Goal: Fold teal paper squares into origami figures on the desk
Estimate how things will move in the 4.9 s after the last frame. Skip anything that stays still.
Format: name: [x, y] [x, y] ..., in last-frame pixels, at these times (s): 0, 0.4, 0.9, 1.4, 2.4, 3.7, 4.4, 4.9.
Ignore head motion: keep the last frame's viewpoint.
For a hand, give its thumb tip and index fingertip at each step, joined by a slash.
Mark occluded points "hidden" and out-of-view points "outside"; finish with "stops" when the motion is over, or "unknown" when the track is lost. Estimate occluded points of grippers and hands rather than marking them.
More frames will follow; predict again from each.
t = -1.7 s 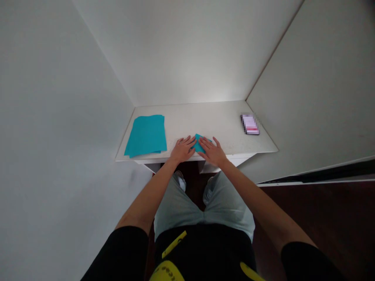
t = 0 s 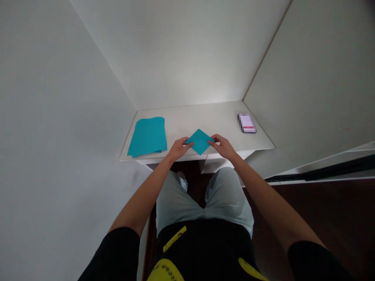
left hand: [193, 144]/[193, 144] [188, 145]/[193, 143] [195, 152]/[197, 148] [194, 151]/[197, 148] [194, 146]/[194, 147] [195, 144]/[195, 146] [190, 143]/[193, 137] [189, 140]/[190, 141]
right hand: [208, 141]/[208, 142] [210, 143]/[205, 143] [209, 152]/[203, 144] [204, 153]/[204, 142] [209, 148]/[209, 148] [197, 143]/[197, 139] stops

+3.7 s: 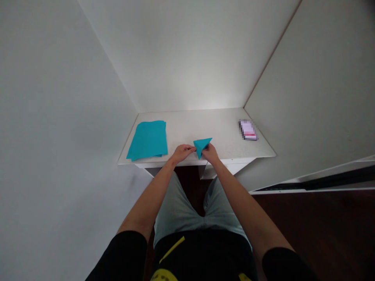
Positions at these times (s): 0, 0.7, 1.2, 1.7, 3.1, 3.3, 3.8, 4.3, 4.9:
left hand: [196, 149]/[195, 151] [191, 148]/[194, 142] [190, 145]/[190, 146] [195, 145]/[194, 147] [203, 150]/[202, 145] [202, 150]/[201, 141] [204, 155]/[205, 150] [197, 154]/[198, 146] [192, 150]/[191, 141]
right hand: [197, 148]/[198, 143] [200, 149]/[196, 141] [198, 147]/[199, 141] [199, 145]/[199, 150] [210, 143]/[213, 139] [208, 145]/[212, 137] [211, 143]/[214, 135] [209, 150]/[210, 141] [211, 147]/[208, 141]

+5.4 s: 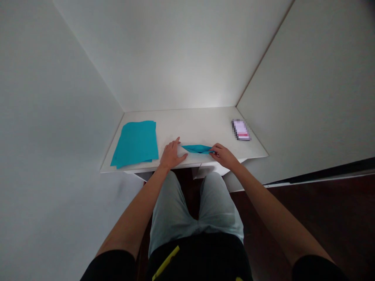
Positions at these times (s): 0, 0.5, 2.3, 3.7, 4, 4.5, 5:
small folded teal origami boat: [197, 149] [229, 127] stops
teal paper sheet: [137, 143] [137, 143] [137, 143] [165, 146] [186, 156] [188, 148] [188, 148]
left hand: [186, 154]/[180, 137] [185, 153]/[181, 139] [153, 160]/[149, 152] [148, 149]/[147, 147] [175, 167]/[174, 165] [183, 155]/[184, 148] [184, 154]/[182, 144]
right hand: [211, 153]/[208, 153] [237, 130]/[236, 136] unknown

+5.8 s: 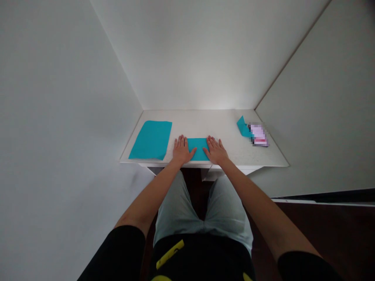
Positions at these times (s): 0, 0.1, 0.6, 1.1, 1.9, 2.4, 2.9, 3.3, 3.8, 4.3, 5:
teal paper sheet: [198, 149] [199, 149] [199, 149] [203, 151] [207, 156] [203, 159] [204, 159] [209, 157] [212, 151] [208, 151] [205, 149]
left hand: [196, 148]/[186, 137] [196, 148]/[189, 138] [201, 151]/[199, 141] [197, 154]/[198, 146] [197, 153]/[196, 140] [197, 157]/[201, 145] [199, 158]/[203, 148] [200, 160]/[202, 149] [198, 158]/[202, 152] [199, 159]/[203, 155] [199, 159]/[202, 155]
right hand: [204, 148]/[206, 138] [204, 148]/[206, 138] [205, 154]/[203, 145] [214, 166]/[208, 156] [218, 146]/[213, 141] [205, 161]/[206, 151] [206, 163]/[207, 149] [210, 153]/[211, 144] [203, 173]/[201, 160] [212, 155]/[211, 150] [206, 160]/[204, 151]

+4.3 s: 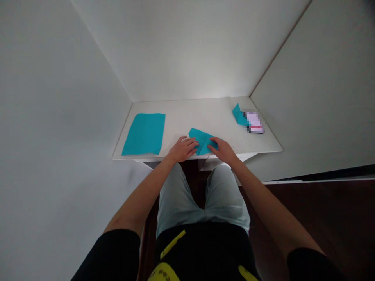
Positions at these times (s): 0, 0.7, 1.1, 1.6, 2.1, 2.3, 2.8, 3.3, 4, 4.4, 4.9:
teal paper sheet: [204, 141] [201, 139] [203, 140] [205, 149] [205, 147] [204, 144] [205, 148] [205, 145] [203, 150] [205, 144] [202, 141]
left hand: [196, 150]/[200, 146] [196, 150]/[198, 146] [193, 147]/[200, 143] [199, 145]/[207, 145] [205, 164]/[203, 149] [200, 155]/[201, 149] [198, 151]/[199, 146] [199, 155]/[205, 150] [187, 161]/[192, 158] [186, 143]/[183, 145] [188, 147]/[184, 140]
right hand: [208, 145]/[207, 140] [203, 151]/[200, 142] [209, 158]/[209, 144] [210, 156]/[207, 146] [211, 155]/[212, 144] [212, 149]/[212, 144] [214, 144]/[211, 142] [205, 156]/[201, 147] [215, 162]/[214, 147] [221, 139]/[221, 135] [194, 154]/[190, 145]

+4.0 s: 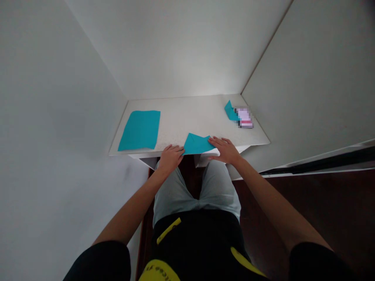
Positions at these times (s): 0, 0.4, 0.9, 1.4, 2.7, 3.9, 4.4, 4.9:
teal paper sheet: [197, 144] [198, 138] [196, 137] [195, 139] [192, 139] [197, 144] stops
left hand: [182, 155]/[186, 153] [180, 138]/[177, 140] [183, 143]/[179, 136] [184, 151]/[185, 143] [187, 143]/[184, 132] [184, 142]/[181, 133] [184, 141]/[184, 139] [183, 151]/[188, 142]
right hand: [208, 156]/[207, 142] [213, 133]/[213, 130] [188, 148]/[185, 141] [185, 155]/[185, 140] [203, 142]/[204, 142] [208, 142]/[208, 135] [210, 144]/[206, 143] [203, 154]/[201, 141]

